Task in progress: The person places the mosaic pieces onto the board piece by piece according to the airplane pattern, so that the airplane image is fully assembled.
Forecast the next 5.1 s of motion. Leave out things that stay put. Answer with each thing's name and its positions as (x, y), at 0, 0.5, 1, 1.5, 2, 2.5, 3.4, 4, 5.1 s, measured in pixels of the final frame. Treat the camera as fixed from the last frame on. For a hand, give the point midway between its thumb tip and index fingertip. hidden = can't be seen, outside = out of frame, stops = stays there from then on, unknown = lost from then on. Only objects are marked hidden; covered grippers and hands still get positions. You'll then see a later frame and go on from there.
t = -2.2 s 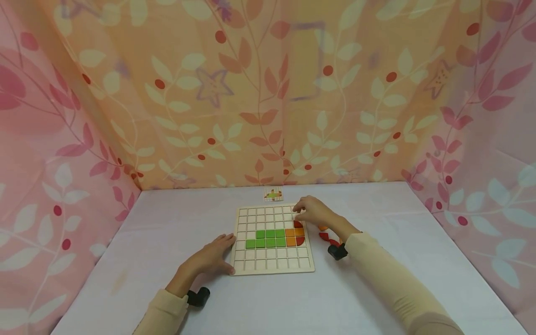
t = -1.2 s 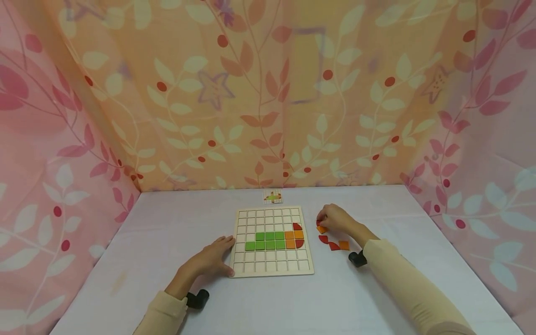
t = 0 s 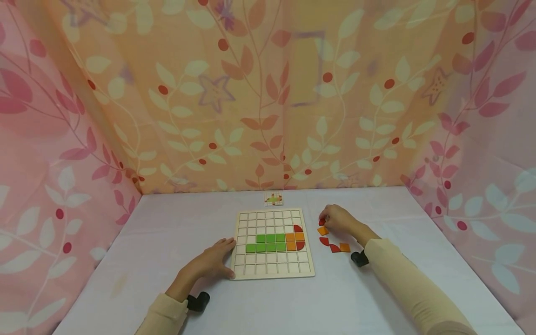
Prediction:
red quarter-circle mosaic piece: (322, 221) (322, 221) (321, 222) (313, 220) (298, 221) (280, 224) (257, 233) (251, 238) (252, 239)
right hand: (323, 225) (322, 226) (320, 224) (311, 223) (294, 224) (278, 227) (255, 236) (248, 241) (253, 239)

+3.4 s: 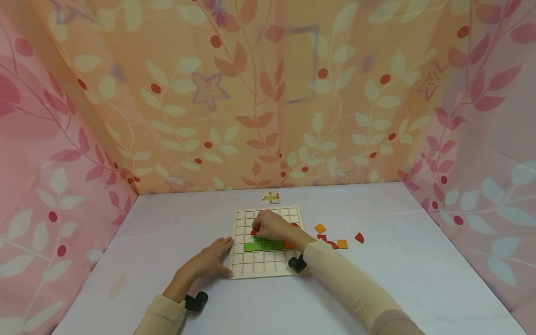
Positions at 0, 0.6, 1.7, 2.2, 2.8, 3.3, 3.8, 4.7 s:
right hand: (252, 235) (246, 240) (251, 238) (266, 233) (293, 234) (316, 241) (330, 241) (332, 241)

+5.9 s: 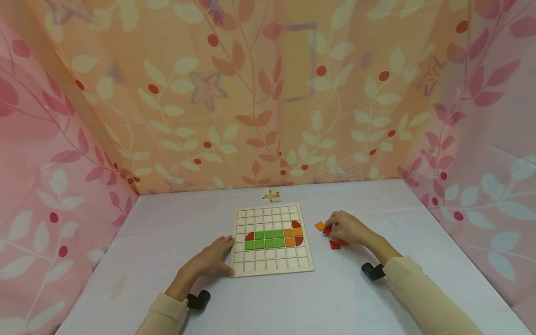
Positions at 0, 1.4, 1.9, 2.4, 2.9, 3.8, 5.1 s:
red quarter-circle mosaic piece: (327, 231) (275, 226) (256, 232) (244, 242) (240, 245) stops
right hand: (326, 233) (274, 229) (254, 236) (241, 245) (237, 247) (237, 248) (282, 229)

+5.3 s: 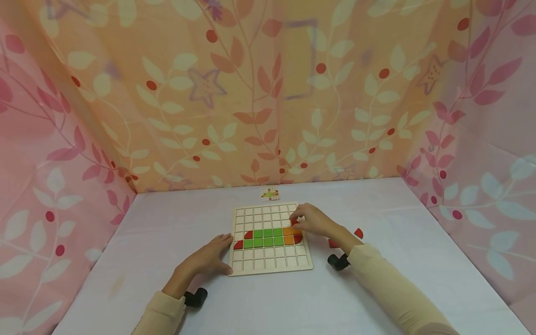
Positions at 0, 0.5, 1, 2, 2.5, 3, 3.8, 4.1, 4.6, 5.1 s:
orange square mosaic piece: hidden hidden (319, 223) (319, 225) (319, 225) (320, 225) (313, 222) (307, 221) (295, 220) (285, 218)
right hand: (290, 226) (305, 223) (315, 227) (317, 229) (317, 229) (318, 229) (311, 225) (304, 224) (292, 222) (282, 221)

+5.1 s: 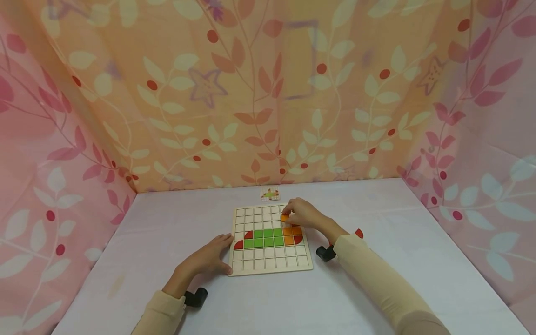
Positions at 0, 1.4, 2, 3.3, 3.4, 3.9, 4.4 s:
orange square mosaic piece: (286, 218) (267, 224) stops
right hand: (282, 221) (264, 227) (265, 227) (322, 225) (325, 226) (346, 234) (361, 237)

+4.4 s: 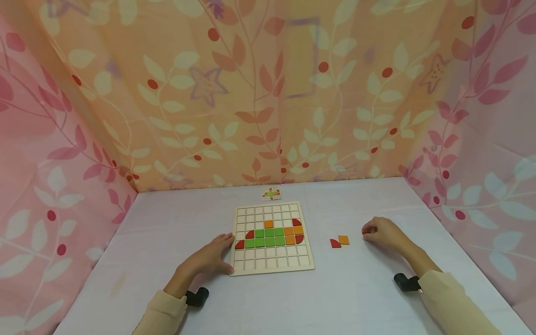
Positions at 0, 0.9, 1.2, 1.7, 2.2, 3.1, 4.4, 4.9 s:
red quarter-circle mosaic piece: (368, 231) (369, 236) (371, 236) (379, 239) (384, 242) (383, 242) (373, 231) (365, 224)
right hand: (363, 237) (367, 241) (369, 240) (376, 244) (385, 246) (385, 246) (374, 234) (363, 227)

